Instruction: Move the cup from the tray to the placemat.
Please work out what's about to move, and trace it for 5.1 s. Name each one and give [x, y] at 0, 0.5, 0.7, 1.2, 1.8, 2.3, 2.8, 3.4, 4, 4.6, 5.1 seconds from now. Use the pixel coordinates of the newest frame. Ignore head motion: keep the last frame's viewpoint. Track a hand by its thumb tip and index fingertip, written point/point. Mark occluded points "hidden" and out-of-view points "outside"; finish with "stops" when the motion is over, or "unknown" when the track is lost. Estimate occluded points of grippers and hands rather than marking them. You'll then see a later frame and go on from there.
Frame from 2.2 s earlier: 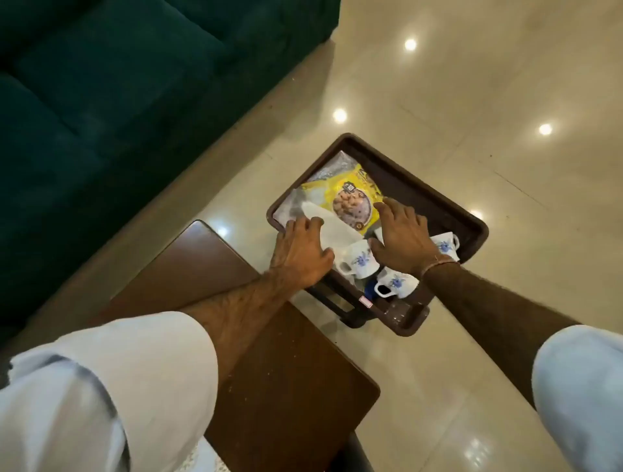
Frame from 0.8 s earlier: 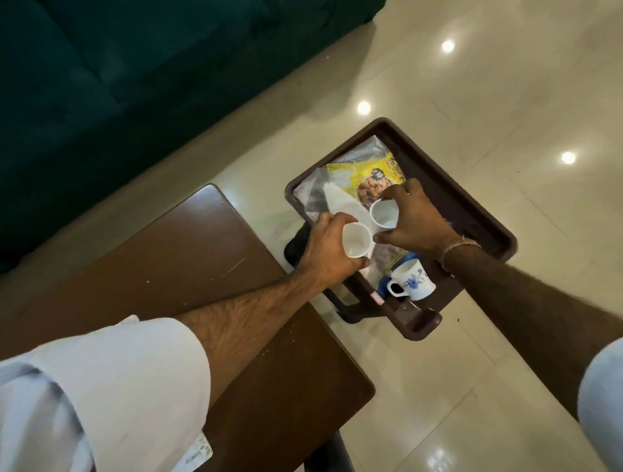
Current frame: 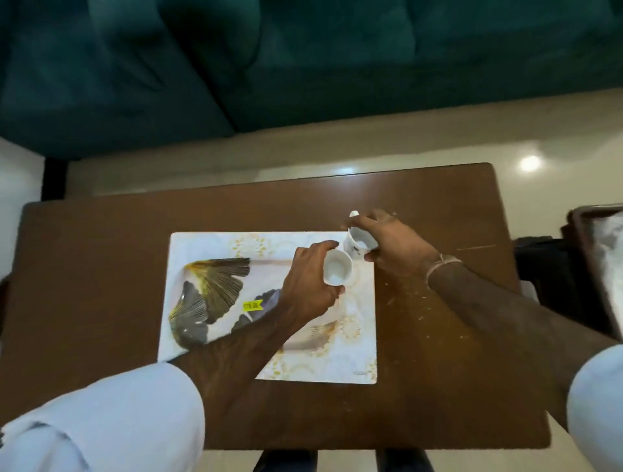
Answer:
white cup with blue flowers: [337, 268] [241, 307] [236, 313] [229, 313] stops
white cup with blue flowers: [361, 240] [256, 276] [245, 281] [239, 281] stops
white cup with blue flowers: outside outside outside outside outside outside outside outside [580, 315] [339, 312] [272, 323]
white cup with blue flowers: outside outside outside outside outside outside outside outside [622, 302] [376, 276] [281, 276]
left hand: [347, 286]/[335, 246] [252, 322]/[237, 287] [247, 330]/[229, 295] [243, 332]/[213, 288] [325, 263]/[314, 225] [511, 275]/[509, 229] outside outside [596, 346]/[583, 290] [362, 318]/[333, 293] [296, 314]/[264, 315]
right hand: [367, 256]/[346, 223] [273, 290]/[235, 249] [266, 293]/[221, 258] [255, 298]/[212, 263] [346, 254]/[348, 217] [538, 268]/[554, 234] outside outside [600, 314]/outside [348, 295]/[372, 260] [267, 297]/[281, 261]

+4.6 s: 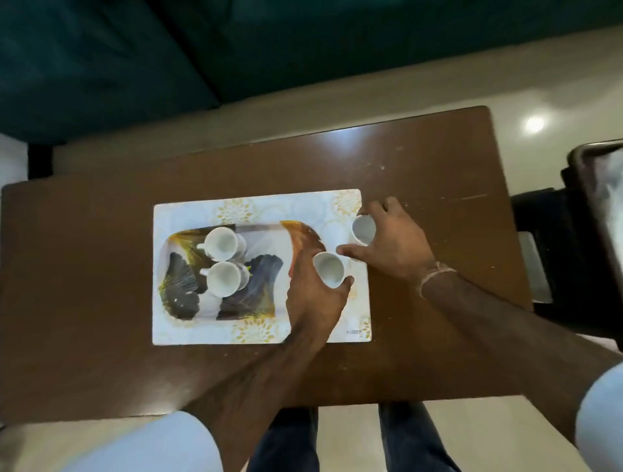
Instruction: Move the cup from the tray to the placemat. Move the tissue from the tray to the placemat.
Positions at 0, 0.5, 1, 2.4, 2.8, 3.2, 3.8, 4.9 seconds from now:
white cup with blue flowers: [328, 270] [261, 287] [250, 283] [245, 287] stops
white cup with blue flowers: [364, 230] [260, 240] [237, 245] [234, 253] [246, 254] [245, 253] hidden hidden
clear zip bag with blue seal: [612, 195] [612, 195] [612, 195] [612, 195] [612, 195] [612, 195] [612, 195] outside
left hand: [351, 274]/[321, 251] [285, 276]/[253, 279] [273, 283]/[243, 288] [202, 264]/[205, 244] [227, 239]/[242, 224] [233, 237]/[249, 224] [406, 209]/[406, 187] outside
right hand: [335, 251]/[359, 214] [255, 260]/[266, 224] [236, 264]/[246, 220] [272, 257]/[269, 237] [267, 285]/[267, 281] [268, 288]/[266, 275] [433, 229]/[440, 214] outside

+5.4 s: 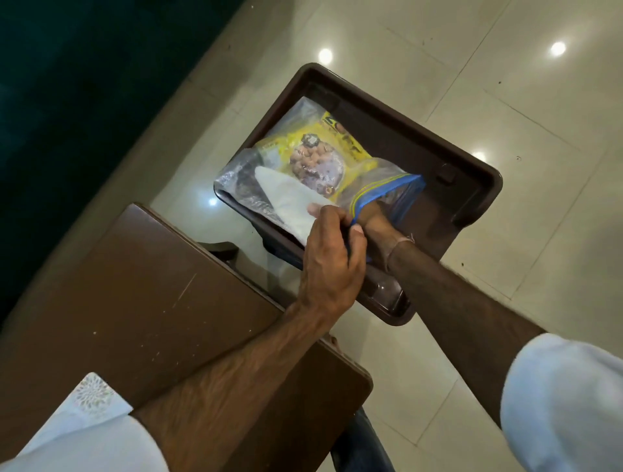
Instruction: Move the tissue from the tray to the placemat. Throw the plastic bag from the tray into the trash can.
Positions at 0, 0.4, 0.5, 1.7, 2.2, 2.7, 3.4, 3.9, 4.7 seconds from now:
folded white tissue: [292, 200] [339, 226] [352, 234] outside outside outside outside outside hidden
clear zip bag with blue seal: [316, 177] [310, 181] [310, 180] [316, 194] stops
left hand: [355, 226]/[351, 226] [337, 228]/[334, 228] [333, 225]/[330, 227] [196, 469]/[196, 439] outside outside outside [114, 428]/[86, 404] [359, 250]/[333, 218]

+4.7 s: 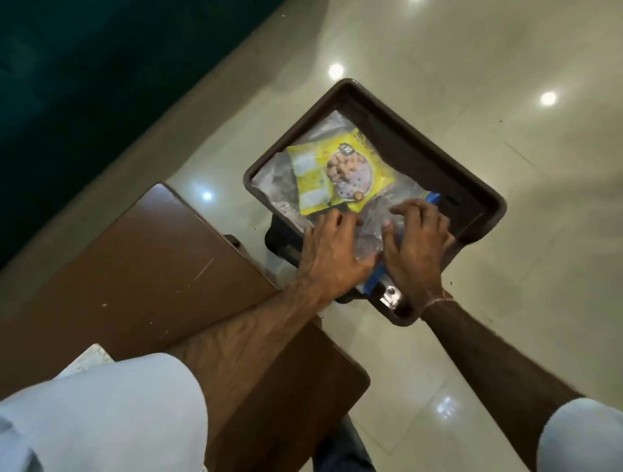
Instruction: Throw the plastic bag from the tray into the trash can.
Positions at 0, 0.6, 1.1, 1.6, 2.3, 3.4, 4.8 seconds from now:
clear zip bag with blue seal: [343, 195] [347, 177] [380, 209] [369, 182] [380, 203] [283, 227] hidden
yellow soya chunks snack bag: [350, 172] [382, 203] [411, 232] [397, 196] [446, 242] [388, 199] hidden
yellow soya chunks snack bag: [311, 180] [311, 180] [383, 199] [363, 213] [416, 285] [362, 222] hidden
left hand: [381, 251]/[358, 220] [388, 218]/[384, 216] [359, 217]/[354, 216] [343, 177]/[343, 176] [318, 181]/[295, 145] [214, 175]/[223, 157] unknown

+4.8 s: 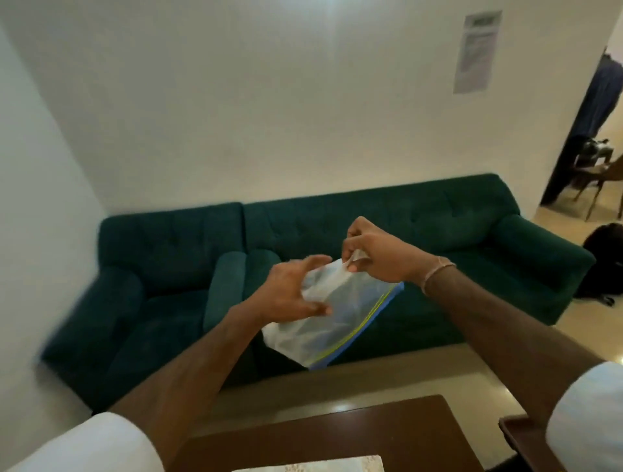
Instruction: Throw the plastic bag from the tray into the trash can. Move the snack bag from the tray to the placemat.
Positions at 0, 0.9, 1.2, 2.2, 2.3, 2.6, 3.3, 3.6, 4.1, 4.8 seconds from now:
clear zip bag with blue seal: [331, 313] [115, 384] outside outside outside outside outside outside hidden hidden
left hand: [331, 308]/[328, 265] [55, 409]/[77, 385] outside outside outside outside outside outside outside [153, 272]/[128, 225]
right hand: [351, 266]/[346, 263] [150, 351]/[131, 359] [59, 409]/[15, 431] outside outside outside outside outside outside/[5, 255] [187, 257]/[199, 216]

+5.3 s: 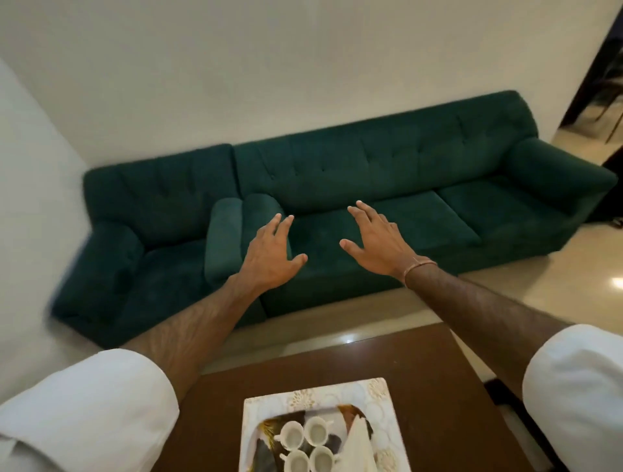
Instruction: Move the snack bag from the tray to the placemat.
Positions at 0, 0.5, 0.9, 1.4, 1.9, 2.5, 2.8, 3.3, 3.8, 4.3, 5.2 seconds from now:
yellow soya chunks snack bag: hidden outside outside [621, 417] outside [500, 354] [430, 374] [372, 435] [366, 448] [365, 448] [366, 441]
yellow soya chunks snack bag: hidden [618, 389] [618, 389] [618, 412] [610, 385] [509, 357] [393, 373] [255, 443] [262, 456] [263, 456] [268, 457]
left hand: [304, 255]/[287, 215] [471, 317]/[460, 283] [562, 387]/[554, 361] [606, 412]/[569, 398] [595, 399]/[589, 391] [497, 370]/[493, 362] [387, 381]/[382, 373] [257, 451]/[251, 446] [272, 457]/[262, 454] [274, 457]/[248, 448] [279, 469]/[239, 460]
right hand: [342, 241]/[352, 207] [507, 316]/[513, 294] [599, 391]/[605, 379] outside outside [505, 359]/[495, 352] [434, 379]/[425, 372] [373, 447]/[369, 429] [364, 455]/[368, 440] [365, 453]/[373, 438] [368, 458]/[383, 420]

